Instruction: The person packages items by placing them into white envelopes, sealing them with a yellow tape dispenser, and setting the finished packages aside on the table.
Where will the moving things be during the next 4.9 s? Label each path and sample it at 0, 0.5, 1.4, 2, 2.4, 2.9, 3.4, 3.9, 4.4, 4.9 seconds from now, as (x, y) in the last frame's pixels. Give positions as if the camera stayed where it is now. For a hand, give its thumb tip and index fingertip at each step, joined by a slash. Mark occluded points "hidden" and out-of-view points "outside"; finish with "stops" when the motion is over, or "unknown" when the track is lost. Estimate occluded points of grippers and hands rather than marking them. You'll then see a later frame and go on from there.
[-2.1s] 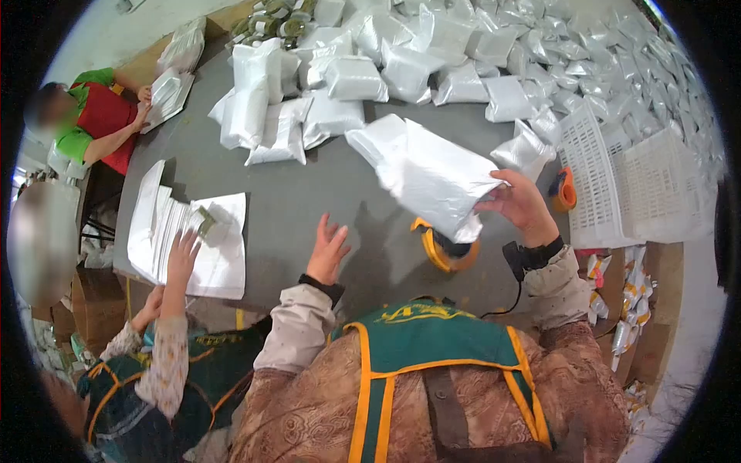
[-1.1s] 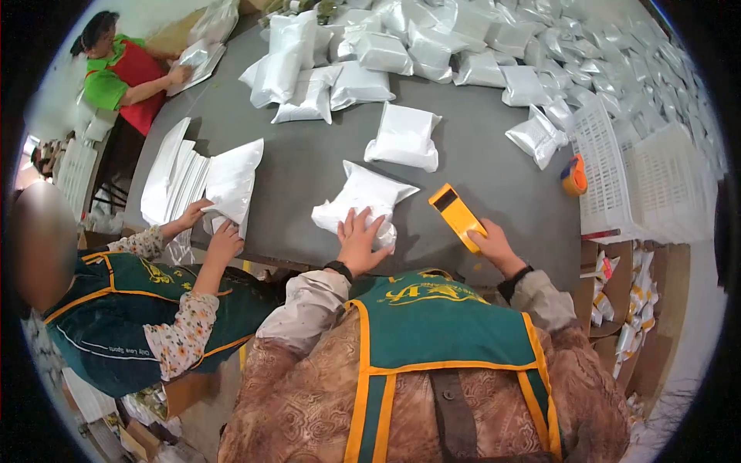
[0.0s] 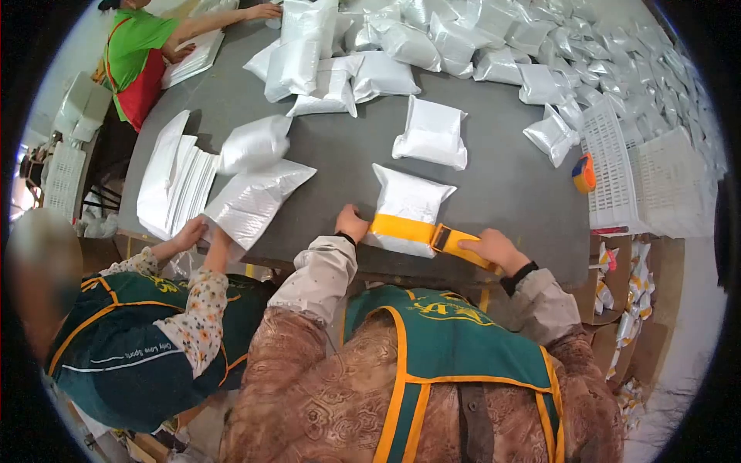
yellow tape dispenser: (465, 247) (460, 239) (478, 254) (468, 242) (462, 243) (476, 224) (516, 216) (516, 216) (491, 206) (485, 220)
white padded package: (406, 211) (402, 206) (400, 206) (405, 212) (397, 219) (370, 217) (464, 229) hidden hidden hidden
white padded package: (432, 133) (432, 133) (432, 133) (432, 133) (432, 133) (432, 133) (432, 133) (432, 133) (429, 144) (409, 177)
left hand: (363, 216)/(358, 215) (389, 235)/(378, 213) (378, 218)/(368, 208) (402, 219)/(386, 220) (384, 242)/(376, 228) (352, 245)/(366, 233) (418, 236)/(415, 227) (404, 160)/(384, 141) (401, 171)/(400, 158) (441, 225)/(448, 221)
right hand: (463, 243)/(482, 246) (465, 234)/(473, 243) (476, 251)/(495, 256) (460, 242)/(476, 238) (450, 240)/(457, 235) (470, 236)/(488, 224) (481, 252)/(481, 235) (619, 245)/(617, 240) (483, 237)/(488, 220) (496, 255)/(493, 227)

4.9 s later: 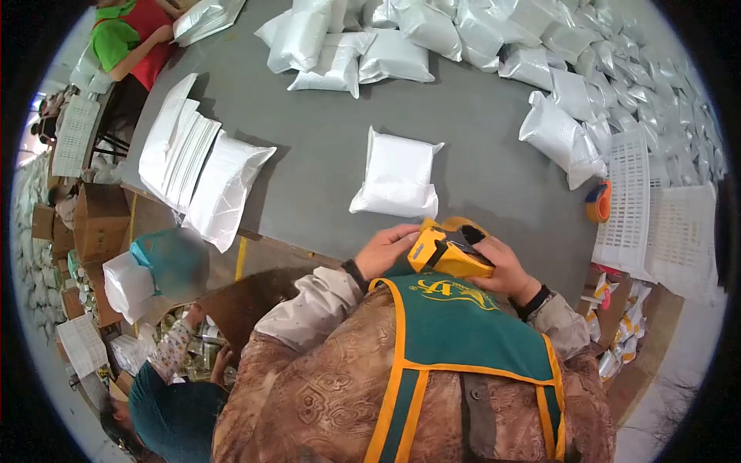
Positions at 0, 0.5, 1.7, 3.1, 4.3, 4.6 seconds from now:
yellow tape dispenser: (450, 250) (435, 236) (426, 249) (431, 207) (436, 234) (433, 227)
white padded package: (397, 175) (397, 175) (397, 175) (394, 209) (398, 189) (405, 172)
left hand: (415, 235)/(425, 231) (401, 217)/(413, 215) (403, 228)/(411, 230) (367, 203)/(372, 191) (372, 183)/(374, 180) (364, 178)/(382, 174)
right hand: (469, 279)/(472, 249) (459, 262)/(459, 235) (448, 276)/(448, 251) (441, 201)/(441, 207) (428, 237)/(442, 236) (429, 230)/(445, 228)

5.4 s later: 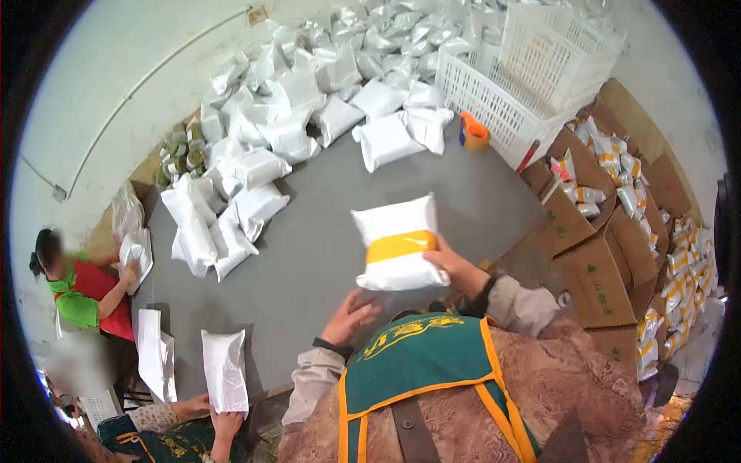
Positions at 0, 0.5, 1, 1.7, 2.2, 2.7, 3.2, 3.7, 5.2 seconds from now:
yellow tape dispenser: (390, 252) (402, 232) (402, 232) (396, 227) (402, 228) (413, 269) (415, 260) (412, 260) (421, 268)
white padded package: (387, 141) (387, 141) (384, 140) (354, 304) (366, 290) (358, 289) stops
left hand: (366, 306)/(366, 290) (369, 278)/(369, 278) (380, 347)/(380, 344) (354, 316)/(330, 312) (345, 307)/(324, 304) (361, 286)/(369, 279) (366, 267)/(373, 251) (372, 256)/(382, 246) (405, 271)/(395, 252)
right hand: (422, 256)/(422, 231) (559, 114)/(548, 111) (412, 138)/(410, 145) (398, 246)/(400, 233) (417, 234)/(415, 223) (435, 255)/(424, 254) (450, 259)/(426, 250) (446, 252)/(425, 249) (442, 260)/(432, 260)

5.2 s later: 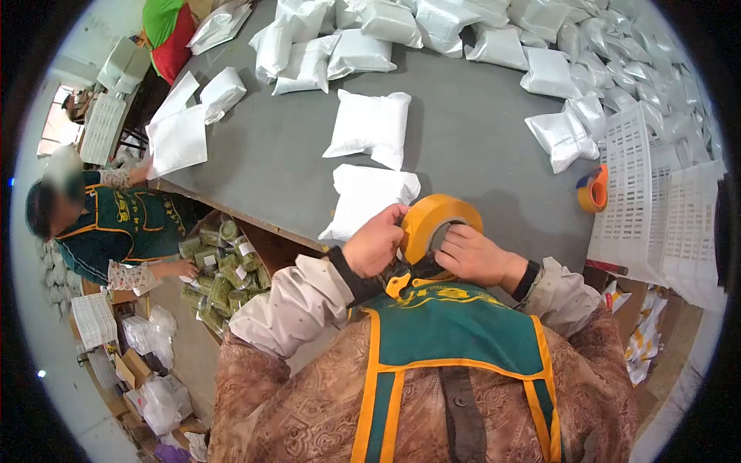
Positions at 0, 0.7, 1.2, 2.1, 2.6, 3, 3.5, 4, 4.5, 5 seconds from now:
yellow tape dispenser: (433, 242) (426, 246) (422, 246) (416, 252) (420, 254) (414, 255) (436, 242) (462, 208) (437, 205) (424, 201)
white padded package: (369, 199) (369, 199) (369, 199) (369, 199) (369, 199) (369, 199) (369, 199) (369, 199) (373, 211) (385, 226)
left hand: (409, 237)/(421, 212) (382, 220)/(381, 220) (404, 221)/(404, 219) (377, 252)/(374, 238) (371, 266)/(378, 267) (363, 280)/(369, 281) (330, 260)/(329, 258) (322, 182)/(323, 179) (361, 198)/(360, 198) (370, 204)/(382, 200)
right hand: (449, 264)/(442, 255) (453, 267)/(443, 256) (450, 264)/(437, 253) (449, 266)/(433, 254) (454, 270)/(442, 258) (451, 269)/(437, 261) (462, 268)/(452, 244) (469, 212)/(478, 203) (432, 205)/(450, 202) (429, 198)/(435, 199)

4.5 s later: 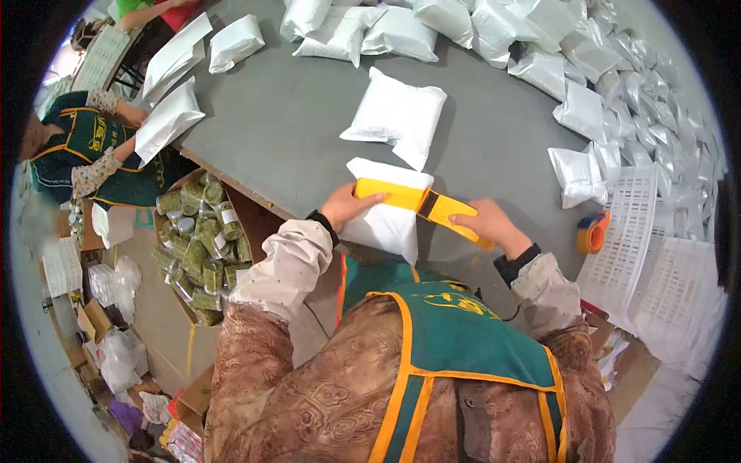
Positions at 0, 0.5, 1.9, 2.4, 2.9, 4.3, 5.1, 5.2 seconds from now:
yellow tape dispenser: (456, 219) (454, 219) (493, 266) (475, 267) (524, 270) (501, 240) (444, 260) (470, 264)
white padded package: (386, 208) (401, 230) (394, 250) (417, 260) (411, 215) hidden hidden hidden
white padded package: (396, 116) (396, 116) (396, 116) (396, 116) (396, 116) (429, 209) (437, 223) (437, 223)
left hand: (377, 193)/(373, 191) (391, 206)/(401, 201) (378, 246)/(381, 236) (389, 258)/(404, 227) (378, 221)/(394, 191) (379, 221)/(432, 213) (404, 213)/(407, 217) (392, 190)/(397, 195)
right hand: (453, 220)/(468, 217) (461, 217)/(461, 216) (465, 276)/(469, 271) (455, 252)/(467, 256) (481, 264)/(513, 235) (478, 250)/(506, 235) (455, 282)/(468, 255) (475, 279)/(486, 259)

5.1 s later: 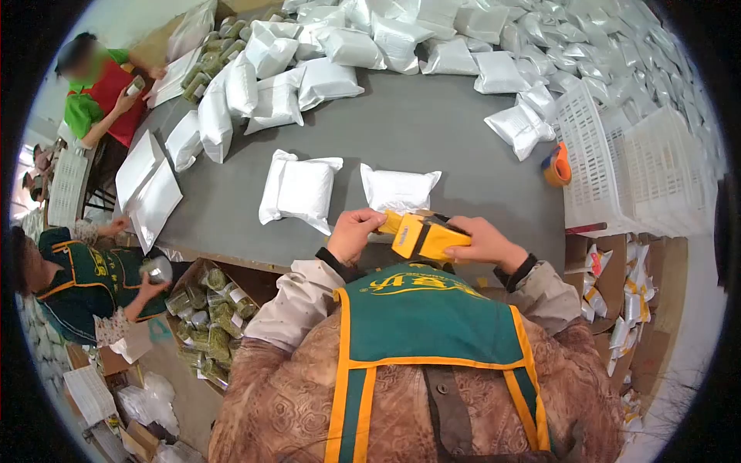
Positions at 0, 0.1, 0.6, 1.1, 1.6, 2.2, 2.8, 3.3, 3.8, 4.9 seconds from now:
yellow tape dispenser: (431, 238) (452, 231) (467, 227) (432, 226) (461, 243) (461, 252) (494, 206) (523, 211) (488, 202) (423, 247)
white padded package: (399, 193) (399, 193) (399, 193) (393, 207) (402, 211) (443, 229) (461, 206) (688, 268) hidden hidden
white padded package: (300, 191) (300, 191) (300, 191) (300, 191) (300, 191) (300, 191) (300, 191) (306, 188) (387, 198) (391, 191)
left hand: (383, 218)/(387, 221) (366, 205)/(372, 208) (364, 204)/(363, 211) (368, 215)/(368, 206) (378, 227)/(370, 206) (383, 235)/(384, 224) (367, 232)/(375, 217) (300, 188)/(289, 159) (374, 223)/(353, 190) (384, 219)/(400, 221)
right hand: (449, 252)/(450, 228) (464, 243)/(466, 225) (456, 223)/(474, 217) (435, 216)/(437, 229) (462, 237)/(473, 236) (451, 256)/(458, 251) (456, 211)/(469, 192) (672, 311)/(676, 284) (467, 218)/(482, 207) (433, 287)/(448, 258)

